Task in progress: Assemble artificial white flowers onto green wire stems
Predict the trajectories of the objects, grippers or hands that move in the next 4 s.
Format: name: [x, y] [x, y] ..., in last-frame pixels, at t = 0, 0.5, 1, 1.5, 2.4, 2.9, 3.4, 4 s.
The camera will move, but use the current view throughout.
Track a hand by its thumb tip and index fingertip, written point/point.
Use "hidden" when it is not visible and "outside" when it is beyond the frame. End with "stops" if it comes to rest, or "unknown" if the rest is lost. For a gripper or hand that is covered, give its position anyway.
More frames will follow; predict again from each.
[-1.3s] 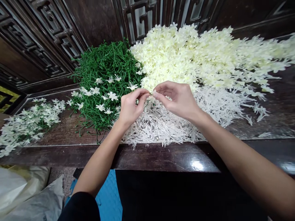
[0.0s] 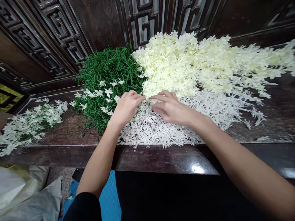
forked green wire stem: hidden [150, 86] [143, 96] [139, 96] [140, 94] hidden hidden hidden
left hand: [134, 101]/[146, 100] [145, 101]/[148, 87] [148, 95]/[153, 91] [147, 98]/[148, 92] [150, 97]/[147, 93] [153, 102]/[154, 99] [152, 97]/[154, 96] [156, 101]/[153, 97]
right hand: [154, 111]/[151, 114] [158, 97]/[152, 96] [156, 97]/[155, 98] [158, 102]/[154, 101] [159, 110]/[155, 109] [159, 97]/[157, 96] [154, 102]/[155, 101] [153, 103]/[153, 103]

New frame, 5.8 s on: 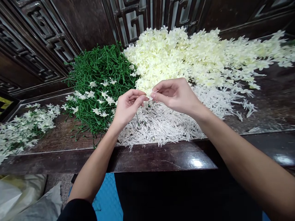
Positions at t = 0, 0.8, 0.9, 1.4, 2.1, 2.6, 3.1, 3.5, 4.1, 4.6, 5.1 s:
forked green wire stem: hidden [144, 99] [144, 99] [146, 99] [145, 101] [136, 109] [140, 112] [138, 112] stops
small white blossom: hidden hidden hidden hidden hidden hidden [157, 94] [150, 97] [146, 96] [148, 99] [146, 96]
left hand: [146, 97]/[145, 97] [147, 97]/[146, 99] [145, 98]/[146, 99] [143, 99]/[147, 100] [143, 101]/[147, 102] [139, 91]/[137, 88] [138, 98]/[146, 101] [149, 99]/[148, 98] [145, 97]/[145, 95] [149, 102]/[149, 98] [146, 99]/[145, 96]
right hand: [148, 98]/[150, 98] [151, 100]/[148, 103] [152, 100]/[148, 104] [150, 101]/[148, 103] [150, 102]/[147, 106] [159, 85]/[159, 87] [158, 96]/[156, 99] [148, 102]/[150, 100] [157, 95]/[156, 93] [161, 101]/[153, 103] [157, 95]/[150, 96]

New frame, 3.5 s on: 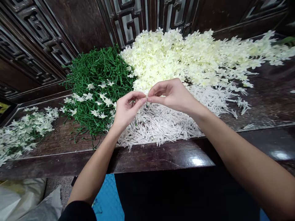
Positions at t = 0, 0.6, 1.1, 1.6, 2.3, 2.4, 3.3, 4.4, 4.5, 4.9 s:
forked green wire stem: [136, 113] [134, 115] [134, 116] [135, 115] [135, 116] [135, 116] [135, 115] [133, 105] [132, 104] [130, 102]
left hand: [147, 100]/[146, 99] [142, 98]/[142, 96] [146, 103]/[146, 99] [143, 100]/[143, 96] [144, 102]/[143, 97] [144, 101]/[144, 97] [145, 103]/[144, 98] [150, 108]/[144, 100] [149, 108]/[143, 99] [147, 107]/[144, 98]
right hand: [145, 102]/[147, 100] [154, 95]/[153, 94] [159, 101]/[150, 104] [154, 96]/[148, 97] [145, 101]/[144, 100] [145, 102]/[143, 102] [141, 110]/[141, 101] [142, 103]/[145, 104] [142, 103]/[146, 102] [145, 97]/[147, 97]

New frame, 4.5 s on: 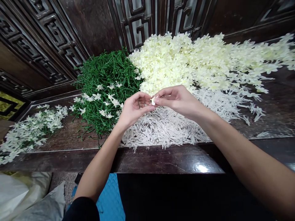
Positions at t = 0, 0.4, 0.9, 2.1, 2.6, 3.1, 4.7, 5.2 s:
forked green wire stem: [140, 106] [137, 103] [147, 98] [144, 101] [142, 101] [142, 101] [94, 87] hidden
small white blossom: hidden hidden hidden [137, 93] [137, 94] [136, 94] [94, 85] hidden
left hand: [156, 109]/[151, 100] [155, 109]/[151, 99] [147, 100]/[150, 99] [148, 102]/[153, 102] [147, 102]/[153, 102] [147, 103]/[153, 104] [140, 95]/[134, 83] [128, 93]/[135, 88]
right hand: [150, 104]/[153, 104] [153, 99]/[155, 99] [151, 102]/[153, 102] [153, 103]/[150, 105] [153, 104]/[150, 106] [153, 105]/[149, 107] [150, 105]/[147, 109] [149, 107]/[148, 113]

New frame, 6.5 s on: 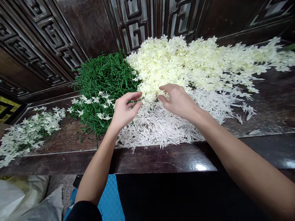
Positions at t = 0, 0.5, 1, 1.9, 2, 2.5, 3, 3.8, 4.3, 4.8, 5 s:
curved green wire stem: [144, 101] [150, 98] [158, 119] stops
small white blossom: hidden hidden hidden hidden hidden [159, 95] [155, 93] [149, 96] [149, 98] stops
left hand: [142, 103]/[144, 95] [144, 101]/[144, 92] [144, 106]/[150, 104] [144, 107]/[146, 102] [144, 104]/[146, 100] [144, 101]/[148, 97] [145, 98]/[147, 96] [147, 100]/[147, 96] [151, 103]/[149, 100] [154, 104]/[147, 99] [155, 104]/[147, 100]
right hand: [159, 97]/[157, 92] [161, 102]/[155, 104] [157, 102]/[153, 102] [163, 104]/[160, 105] [166, 107]/[159, 106] [164, 98]/[159, 97] [157, 96]/[154, 91] [149, 100]/[150, 95] [150, 101]/[149, 97] [145, 108]/[142, 98] [148, 107]/[147, 105]

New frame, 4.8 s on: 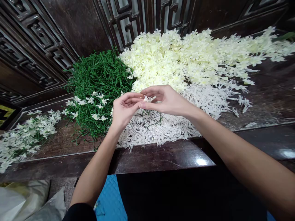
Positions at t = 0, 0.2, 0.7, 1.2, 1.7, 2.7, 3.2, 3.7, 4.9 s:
green wire stem: hidden hidden [148, 108] [143, 102] [139, 100] [142, 101] [143, 102] [143, 105] [128, 94]
small white blossom: [146, 99] [144, 98] [151, 95] [155, 86] [149, 95] [145, 98] [145, 99] [146, 101] hidden
left hand: [148, 102]/[142, 97] [149, 102]/[141, 98] [147, 109]/[154, 102] [144, 102]/[143, 96] [143, 101]/[138, 94] [141, 100]/[143, 99] [143, 101]/[143, 101] [143, 101]/[142, 102] [130, 93]/[127, 92]
right hand: [140, 107]/[136, 97] [142, 105]/[141, 103] [145, 94]/[150, 97] [148, 86]/[154, 88] [147, 95]/[149, 97] [143, 99]/[145, 100] [145, 98]/[143, 101] [145, 99]/[145, 103] [156, 81]/[157, 86]

